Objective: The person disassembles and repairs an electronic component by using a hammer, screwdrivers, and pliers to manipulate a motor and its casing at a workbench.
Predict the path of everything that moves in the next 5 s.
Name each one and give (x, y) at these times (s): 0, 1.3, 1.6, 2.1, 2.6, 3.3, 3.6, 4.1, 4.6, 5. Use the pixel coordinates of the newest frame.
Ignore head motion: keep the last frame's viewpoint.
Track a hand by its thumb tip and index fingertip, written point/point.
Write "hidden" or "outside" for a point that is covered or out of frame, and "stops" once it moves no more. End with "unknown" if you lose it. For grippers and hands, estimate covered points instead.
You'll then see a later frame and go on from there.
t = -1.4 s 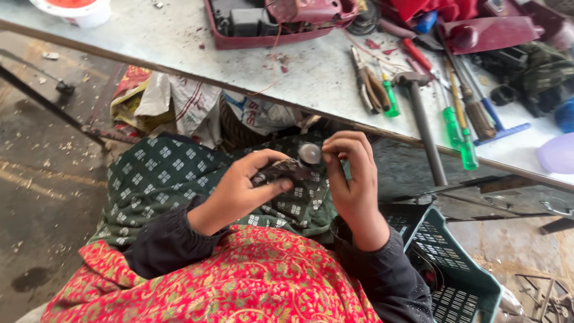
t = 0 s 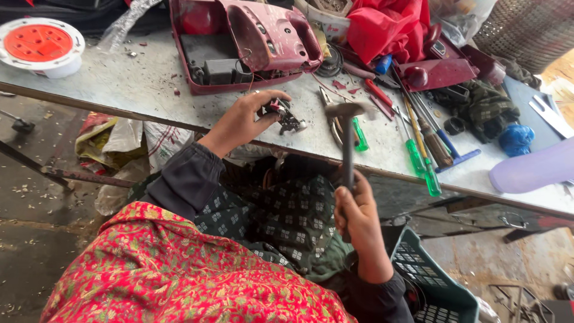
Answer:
small circuit board with round silver motor: (283, 116) (293, 128) (291, 125) (291, 124) (289, 131) (283, 121) (295, 206) (284, 236) (279, 247) (273, 244)
hammer with dark metal handle: (347, 148) (340, 155) (346, 143) (329, 141) (341, 150) (385, 148) (386, 160) stops
left hand: (279, 120)/(287, 99) (284, 139)/(291, 127) (284, 139)/(289, 129) (285, 137)/(289, 128) (281, 144)/(288, 130) (269, 139)/(275, 126) (270, 195)/(285, 193) (274, 246)/(276, 228) (275, 253)/(271, 244) (271, 254)/(268, 233)
right hand: (341, 191)/(344, 170) (340, 190)/(351, 158) (338, 180)/(356, 150) (340, 181)/(340, 158) (342, 177)/(350, 149) (381, 169)/(389, 150) (314, 219)/(329, 177) (298, 243)/(297, 210) (287, 254)/(292, 235) (293, 258)/(296, 237)

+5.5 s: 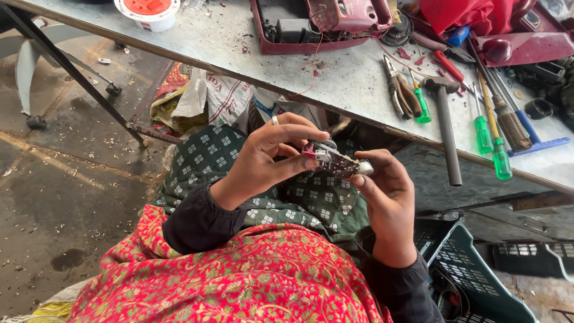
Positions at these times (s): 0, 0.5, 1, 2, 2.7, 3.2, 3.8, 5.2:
small circuit board with round silver motor: (334, 160) (329, 164) (324, 157) (312, 150) (333, 150) (348, 171) (342, 168) (327, 186)
left hand: (316, 164)/(325, 136) (313, 154)/(312, 139) (306, 156)/(308, 134) (295, 151)/(294, 120) (321, 145)/(324, 123) (336, 184)/(345, 162) (332, 176)/(337, 166) (332, 172)/(324, 185)
right hand: (355, 177)/(358, 155) (353, 175)/(352, 154) (346, 171)/(349, 153) (332, 170)/(341, 155) (344, 175)/(358, 153) (351, 180)/(359, 157) (362, 173)/(366, 164) (344, 193)/(352, 169)

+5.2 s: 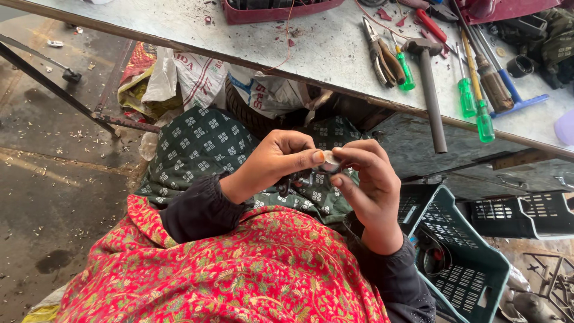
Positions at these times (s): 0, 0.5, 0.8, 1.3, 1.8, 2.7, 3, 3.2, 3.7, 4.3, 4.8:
small circuit board with round silver motor: (314, 170) (325, 158) (321, 155) (327, 153) (324, 160) (323, 167) (322, 169) (318, 156) (324, 157) (332, 156) (322, 142)
left hand: (318, 155)/(311, 169) (330, 169)/(326, 158) (328, 178)/(327, 148) (321, 167)/(331, 141) (322, 176)/(332, 150) (321, 184)/(333, 154) (320, 187)/(334, 158) (321, 179)/(333, 142) (322, 171)/(331, 144) (322, 171)/(336, 154) (321, 156)/(332, 123)
right hand: (332, 177)/(339, 151) (338, 166)/(338, 140) (345, 153)/(353, 126) (338, 156)/(357, 133) (347, 153)/(346, 140) (362, 144)/(329, 150) (364, 152)/(329, 152) (356, 157)/(341, 137) (351, 143)/(334, 141) (357, 147)/(341, 141) (369, 142)/(363, 125)

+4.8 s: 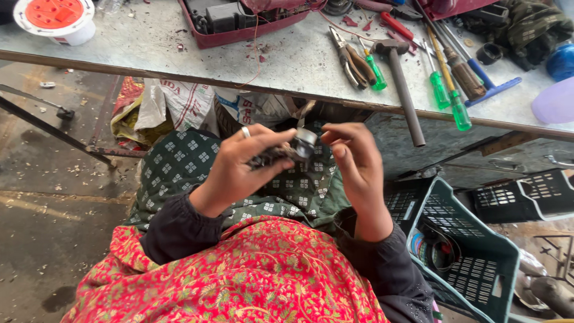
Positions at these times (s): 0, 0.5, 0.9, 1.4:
small circuit board with round silver motor: (287, 153) (240, 110) (233, 107) (245, 119)
hammer with dark metal handle: (403, 90) (395, 69) (391, 70) (388, 65)
left hand: (289, 166)/(293, 133) (251, 118)/(242, 89) (244, 117)/(228, 99) (252, 128)/(245, 119)
right hand: (334, 146)/(328, 129) (376, 95)/(379, 85) (392, 82)/(392, 78) (376, 72)/(377, 68)

